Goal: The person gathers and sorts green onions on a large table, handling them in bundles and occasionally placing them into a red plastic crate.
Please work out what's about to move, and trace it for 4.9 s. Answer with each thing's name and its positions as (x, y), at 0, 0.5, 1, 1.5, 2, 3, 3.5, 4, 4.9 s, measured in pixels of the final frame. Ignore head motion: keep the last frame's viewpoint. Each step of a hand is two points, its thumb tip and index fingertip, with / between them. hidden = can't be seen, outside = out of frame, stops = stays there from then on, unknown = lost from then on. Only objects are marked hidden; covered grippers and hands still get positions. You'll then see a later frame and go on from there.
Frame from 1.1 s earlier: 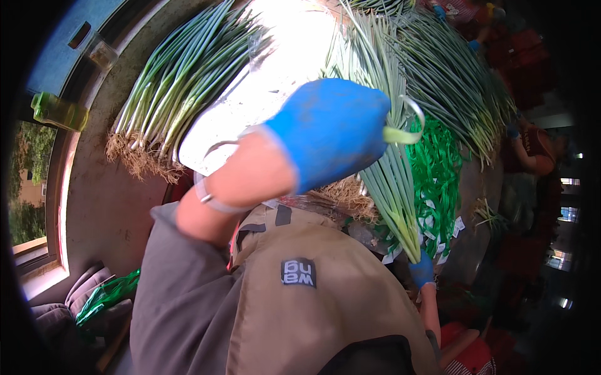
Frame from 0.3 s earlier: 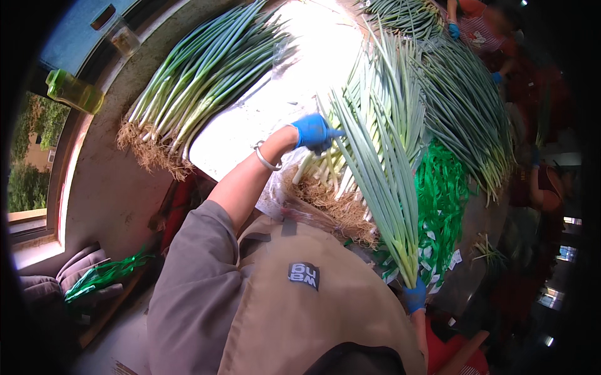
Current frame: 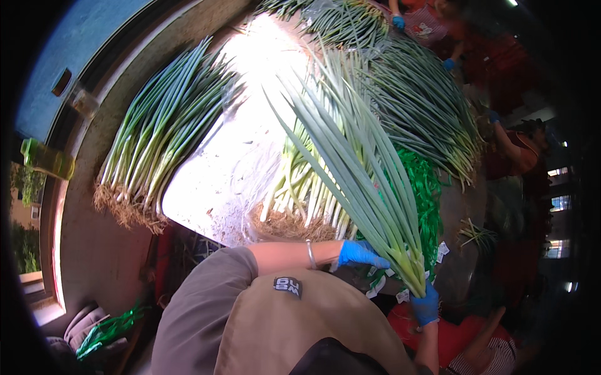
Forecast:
bunch of green onions: (382, 223) (446, 127) (267, 212) (272, 215) (271, 217) (272, 217) (270, 214) (268, 209) (264, 211)
left hand: (386, 264)/(402, 247) (422, 178)/(424, 163) (211, 223)/(218, 209) (218, 227)/(224, 217) (222, 229)/(226, 219) (223, 231)/(226, 220) (222, 228)/(225, 218) (226, 227)/(227, 220) (221, 229)/(222, 220)
right hand: (411, 290)/(415, 279) (362, 204)/(371, 173) (338, 260)/(332, 260) (426, 200)/(419, 200) (382, 207)/(381, 197) (401, 175)/(396, 172) (418, 165)/(411, 166) (420, 167)/(415, 164) (404, 186)/(399, 185)

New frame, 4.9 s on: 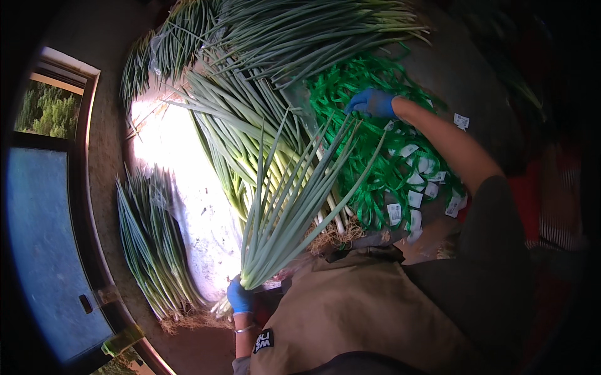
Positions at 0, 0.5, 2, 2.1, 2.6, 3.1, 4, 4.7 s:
bunch of green onions: (269, 238) (267, 239) (269, 236) (268, 236) (271, 238) (269, 237) (216, 243) (139, 225)
left hand: (250, 280)/(245, 274) (248, 280)/(244, 273) (250, 278)/(244, 272) (250, 278)/(244, 272) (249, 277)/(248, 272) (253, 276)/(247, 272) (214, 276)/(205, 268) (187, 204)/(181, 193)
right hand: (356, 109)/(352, 112) (366, 89)/(363, 96) (356, 103)/(352, 114) (363, 97)/(362, 109) (384, 121)/(389, 132) (394, 150)/(402, 158) (425, 52)/(407, 41) (216, 230)/(181, 186)

